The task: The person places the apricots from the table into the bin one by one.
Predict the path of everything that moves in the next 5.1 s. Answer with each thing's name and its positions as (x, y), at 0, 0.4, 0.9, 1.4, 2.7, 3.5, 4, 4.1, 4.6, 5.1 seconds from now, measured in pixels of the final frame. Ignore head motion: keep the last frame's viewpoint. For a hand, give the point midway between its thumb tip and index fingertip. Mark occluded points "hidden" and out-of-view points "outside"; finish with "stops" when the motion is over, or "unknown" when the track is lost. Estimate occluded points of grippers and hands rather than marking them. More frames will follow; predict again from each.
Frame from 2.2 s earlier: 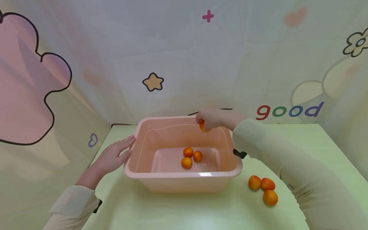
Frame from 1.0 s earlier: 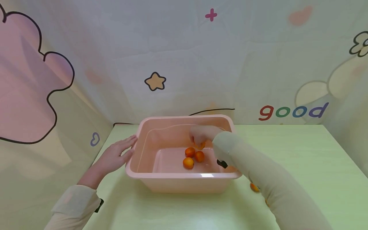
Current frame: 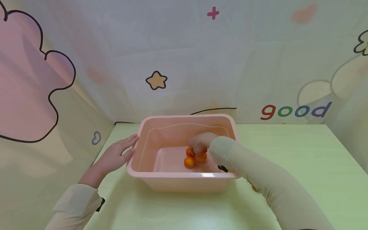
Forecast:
orange apricot: (199, 155) (201, 159) (202, 167) stops
orange apricot: (255, 188) (255, 188) (255, 188) (255, 188) (255, 188) (259, 183) (258, 172) (257, 169) (258, 149) (250, 128)
right hand: (199, 154) (199, 155) (195, 149) (213, 127) (246, 164) (252, 178) (251, 170) (250, 167) (251, 147) (245, 128)

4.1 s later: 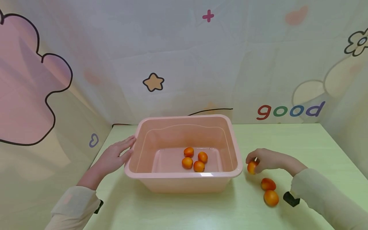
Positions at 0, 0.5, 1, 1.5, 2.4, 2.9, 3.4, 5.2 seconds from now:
orange apricot: (252, 167) (253, 147) (245, 128) (224, 121) (191, 126) (181, 132) (175, 140) (178, 168)
right hand: (247, 166) (247, 146) (241, 128) (222, 122) (191, 127) (181, 132) (183, 142) (174, 140)

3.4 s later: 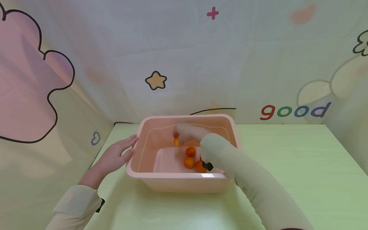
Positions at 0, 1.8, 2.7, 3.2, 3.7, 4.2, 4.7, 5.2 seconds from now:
orange apricot: (178, 141) (180, 168) stops
reddish-orange apricot: (272, 187) (272, 187) (272, 187) (272, 187) (272, 187) (272, 187) (271, 186) (270, 171)
right hand: (186, 142) (176, 140) (217, 116) (246, 131) (254, 158) (260, 172) (262, 178) (261, 167)

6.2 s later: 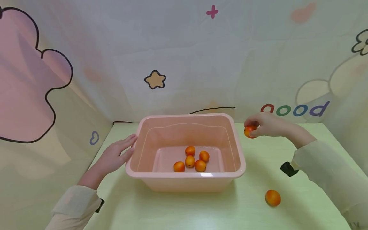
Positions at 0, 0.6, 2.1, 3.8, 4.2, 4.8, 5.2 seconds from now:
reddish-orange apricot: (251, 132) (223, 122) (183, 137) (182, 157) stops
right hand: (244, 131) (219, 124) (181, 141) unknown

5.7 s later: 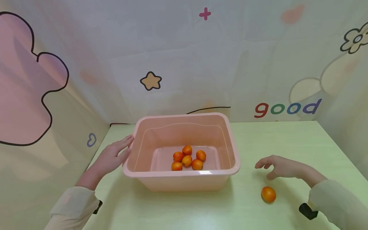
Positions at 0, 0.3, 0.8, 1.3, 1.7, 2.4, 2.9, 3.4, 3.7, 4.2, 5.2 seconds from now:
orange apricot: (269, 194) (269, 194) (268, 194) (265, 194) (261, 171) (252, 142) (233, 124) (211, 119) (203, 120) (190, 125) hidden
right hand: (257, 170) (258, 177) (263, 187) (260, 188) (254, 168) (246, 141) (230, 125) (210, 121) (201, 122) (190, 125) unknown

